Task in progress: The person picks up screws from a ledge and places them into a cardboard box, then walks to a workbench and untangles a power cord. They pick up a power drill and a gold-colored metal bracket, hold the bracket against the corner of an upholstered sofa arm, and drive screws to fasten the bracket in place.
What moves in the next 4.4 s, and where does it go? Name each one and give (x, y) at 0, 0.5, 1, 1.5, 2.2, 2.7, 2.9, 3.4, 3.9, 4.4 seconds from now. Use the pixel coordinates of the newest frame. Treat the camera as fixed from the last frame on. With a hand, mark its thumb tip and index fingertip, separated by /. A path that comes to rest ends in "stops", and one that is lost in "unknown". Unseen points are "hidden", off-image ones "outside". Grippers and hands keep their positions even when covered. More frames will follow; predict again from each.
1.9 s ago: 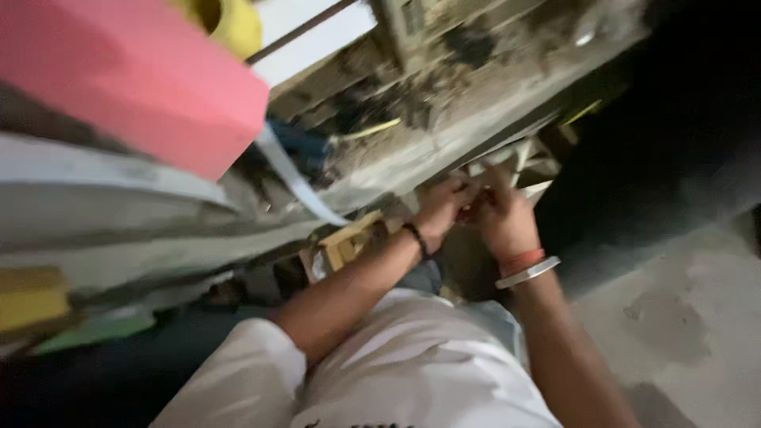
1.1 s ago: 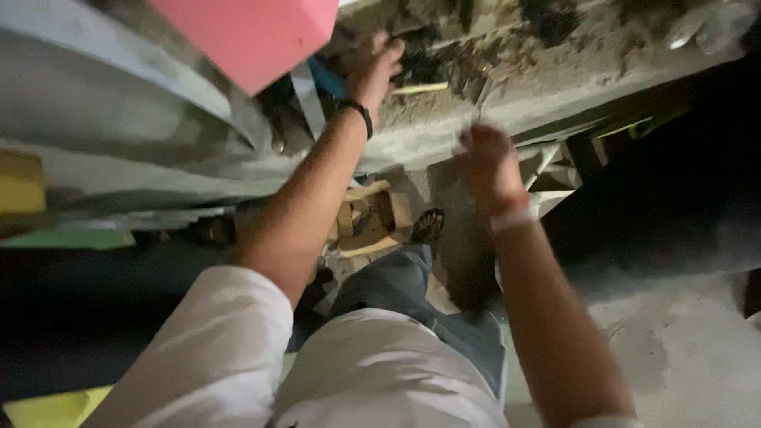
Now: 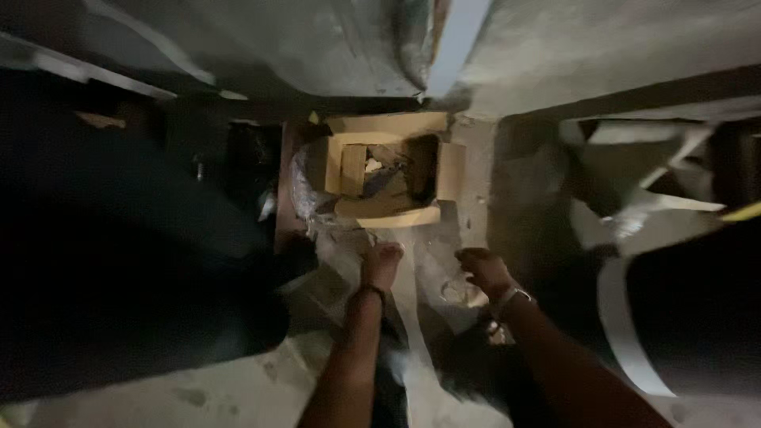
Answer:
open cardboard box: (390, 170) (387, 173) (487, 277) outside outside outside outside outside outside outside
left hand: (408, 238)/(400, 247) (390, 269)/(392, 264) (528, 338)/(539, 318) outside outside outside outside outside outside outside
right hand: (459, 271)/(453, 253) (422, 206)/(424, 203) (546, 358)/(540, 359) outside outside outside outside outside outside outside

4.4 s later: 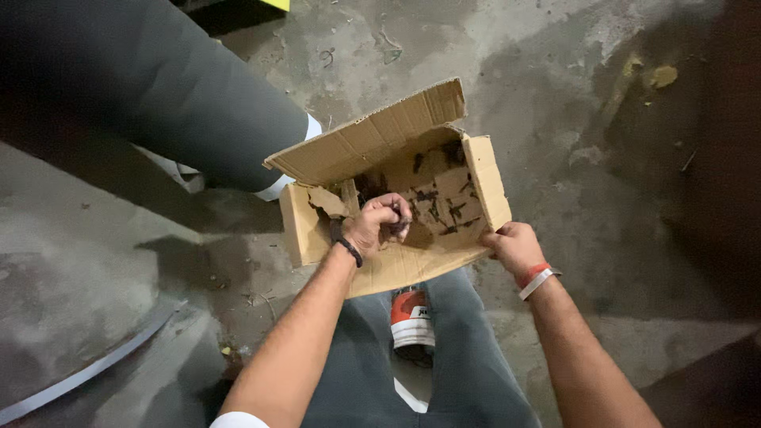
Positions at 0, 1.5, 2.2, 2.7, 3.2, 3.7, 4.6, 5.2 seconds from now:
open cardboard box: (392, 196) (384, 169) (374, 166) (353, 181) (122, 270) (73, 263) hidden hidden
handful of black screws: (395, 216) (381, 181) (387, 194) (385, 205) (296, 262) (289, 204) outside hidden
left hand: (404, 212)/(409, 211) (389, 162)/(378, 164) (387, 190)/(386, 187) (389, 193)/(380, 199) (243, 258)/(256, 267) (210, 178)/(231, 192) unknown
right hand: (480, 237)/(478, 238) (457, 242)/(456, 242) (451, 236)/(451, 233) (436, 233)/(437, 224) (266, 253)/(287, 233) (461, 179)/(466, 174) outside unknown

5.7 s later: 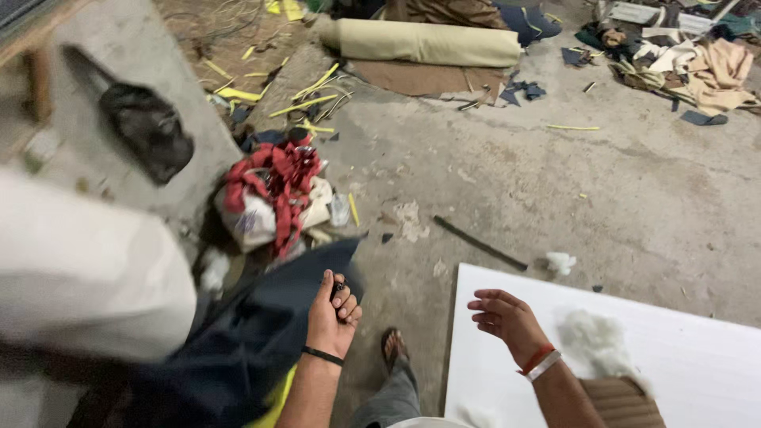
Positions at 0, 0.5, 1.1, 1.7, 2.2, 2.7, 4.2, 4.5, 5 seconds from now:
handful of black screws: (338, 290) (358, 60) outside outside outside outside outside outside outside
left hand: (327, 272)/(338, 284) (336, 99)/(347, 106) (264, 35)/(274, 36) outside outside outside outside outside outside
right hand: (489, 301)/(478, 297) (525, 167)/(516, 173) (365, 21)/(362, 26) outside outside outside outside outside outside

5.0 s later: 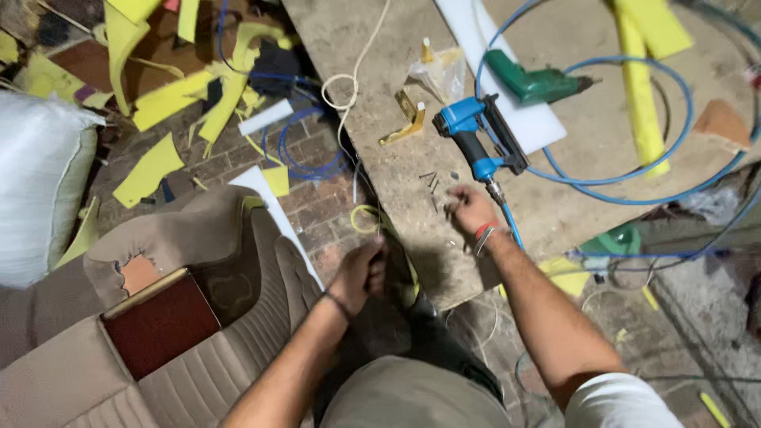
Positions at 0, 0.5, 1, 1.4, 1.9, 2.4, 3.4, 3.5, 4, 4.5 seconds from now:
handful of black screws: (377, 256) (462, 234) (451, 233) stops
green power drill: (535, 83) (535, 83) (535, 83) (535, 83) (535, 83) (535, 83) (443, 38) (420, 106) (482, 344) outside
cream power cord: (340, 93) (340, 93) (340, 93) (340, 93) (340, 93) (340, 93) (327, 78) (322, 82) (346, 317) (457, 383)
left hand: (378, 241)/(380, 254) (461, 242)/(454, 247) (418, 226)/(425, 218) (418, 243)/(417, 240) (437, 221)/(442, 223) (416, 182)/(422, 171) (334, 183)/(291, 150) (331, 194)/(283, 150) (327, 379)/(329, 337) outside
right hand: (449, 203)/(449, 191) (500, 259)/(495, 251) (477, 266)/(476, 256) (486, 280)/(488, 269) (492, 264)/(491, 255) (506, 144)/(496, 149) (466, 50)/(447, 31) (447, 116)/(429, 91) (520, 369)/(491, 329) outside

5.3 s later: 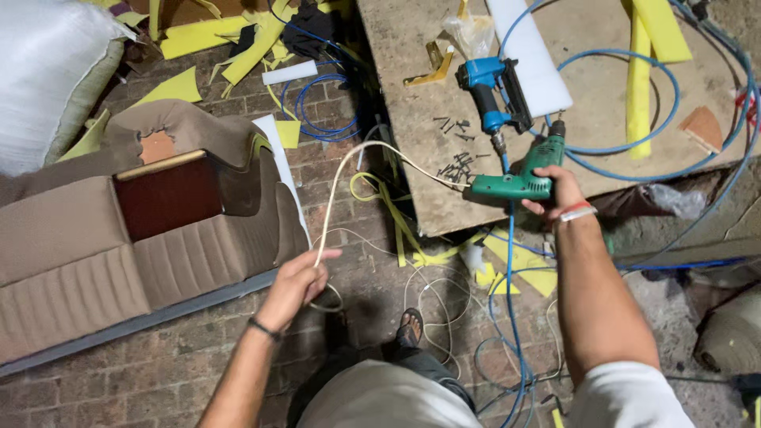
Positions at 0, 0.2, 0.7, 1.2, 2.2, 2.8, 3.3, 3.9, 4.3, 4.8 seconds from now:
green power drill: (531, 175) (536, 153) (534, 173) (534, 173) (534, 173) (534, 173) (534, 173) (534, 173) (546, 166) (547, 163)
cream power cord: (339, 178) (333, 192) (374, 181) (454, 227) (409, 224) (382, 254) (367, 235) (428, 205) (417, 204) (446, 191)
left hand: (317, 272)/(336, 254) (317, 285)/(335, 266) (381, 210)/(388, 201) (371, 278)/(381, 282) (310, 237)/(318, 234) (241, 329)/(268, 322) (163, 305)/(174, 317) (423, 228)/(422, 207) (391, 205)/(404, 203) (492, 195)/(504, 181)
right hand: (537, 161)/(531, 165) (540, 140)/(539, 143) (357, 269)/(354, 258) (447, 219)/(491, 203) (467, 235)/(451, 234) (452, 205)/(432, 199) (473, 192)/(461, 183) (441, 199)/(432, 195) (521, 172)/(527, 176) (545, 162)/(553, 171)

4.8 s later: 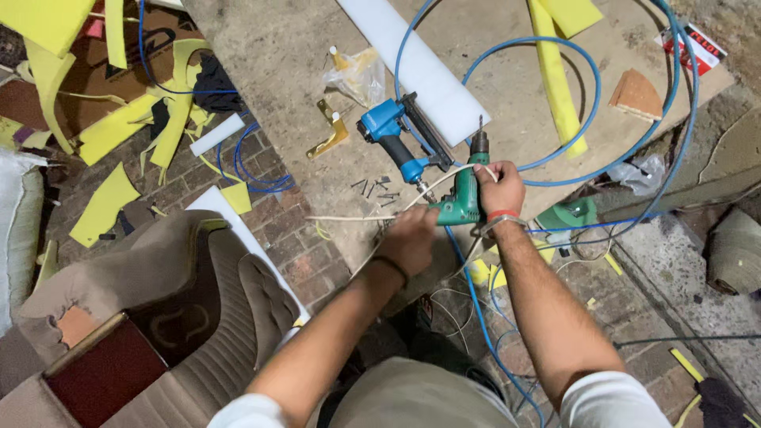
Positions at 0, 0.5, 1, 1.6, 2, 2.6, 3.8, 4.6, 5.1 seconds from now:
green power drill: (467, 190) (450, 201) (251, 361) (308, 392) (424, 370) (425, 343) (465, 342) (452, 324) (464, 330)
cream power cord: (398, 212) (457, 165) (439, 266) outside hidden hidden (428, 388) (426, 372) (432, 366)
few black screws: hidden hidden hidden hidden hidden hidden (393, 233) (363, 230) (369, 225)
left hand: (428, 233)/(434, 215) (402, 232)/(408, 215) (254, 382)/(243, 349) (334, 414)/(317, 365) (368, 301)/(400, 310) (420, 253)/(411, 262) (392, 239)/(391, 232) (357, 212)/(361, 219) (371, 202)/(383, 207)
right hand: (477, 166)/(490, 171) (502, 156)/(509, 156) (346, 295)/(346, 289) (283, 410)/(301, 361) (414, 392)/(423, 374) (429, 372)/(436, 337) (447, 390)/(462, 372) (445, 375)/(452, 362) (455, 378)/(461, 367)

